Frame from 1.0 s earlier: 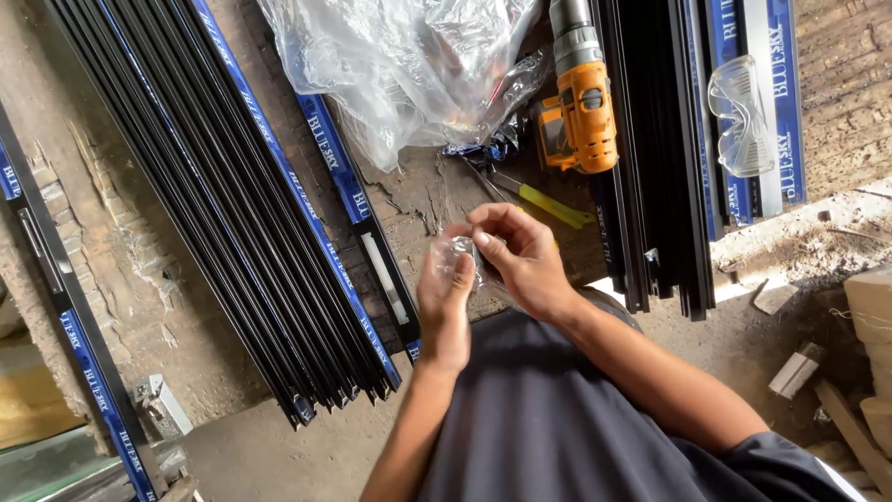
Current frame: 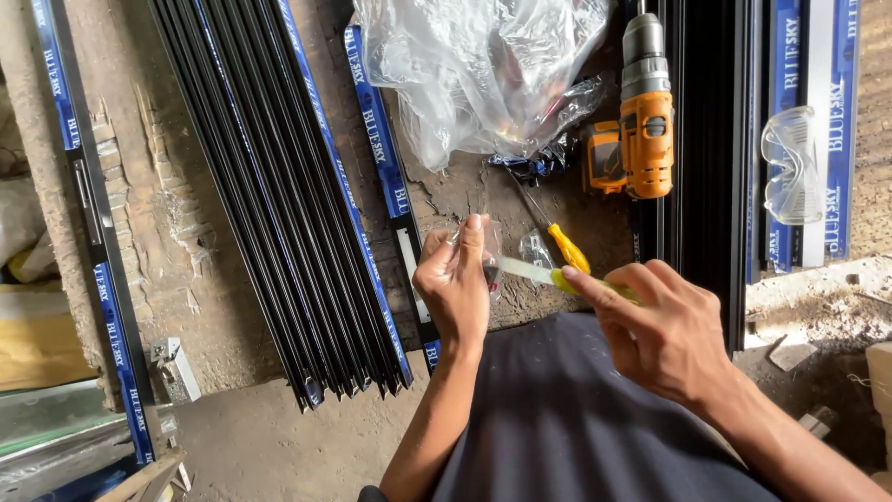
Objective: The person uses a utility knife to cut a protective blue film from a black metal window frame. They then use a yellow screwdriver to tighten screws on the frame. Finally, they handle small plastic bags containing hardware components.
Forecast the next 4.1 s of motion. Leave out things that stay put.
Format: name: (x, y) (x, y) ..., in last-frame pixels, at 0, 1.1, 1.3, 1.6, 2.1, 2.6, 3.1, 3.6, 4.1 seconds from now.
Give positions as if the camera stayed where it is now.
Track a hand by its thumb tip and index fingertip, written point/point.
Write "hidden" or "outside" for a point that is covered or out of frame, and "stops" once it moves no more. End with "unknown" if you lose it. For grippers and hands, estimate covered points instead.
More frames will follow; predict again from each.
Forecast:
yellow-green utility knife: (562, 279) (535, 277) (544, 278) (579, 244) stops
small clear plastic packet with dark hardware and red label: (477, 254) (473, 272) (466, 274) (464, 302) (520, 259) (638, 291) (602, 285) (564, 263) (527, 288)
left hand: (482, 218)/(490, 222) (456, 257)/(461, 225) (436, 265)/(447, 241) (394, 243)/(420, 224) (455, 224)/(475, 247) (269, 234)/(281, 267) (533, 209)/(513, 179) (553, 231)/(525, 212) (477, 242)/(486, 239)
right hand: (610, 298)/(566, 269) (592, 288)/(532, 264) (614, 285)/(556, 253) (614, 274)/(573, 234) (522, 266)/(516, 263) (625, 262)/(607, 256) (605, 330)/(603, 283) (582, 341)/(591, 265) (572, 316)/(559, 291)

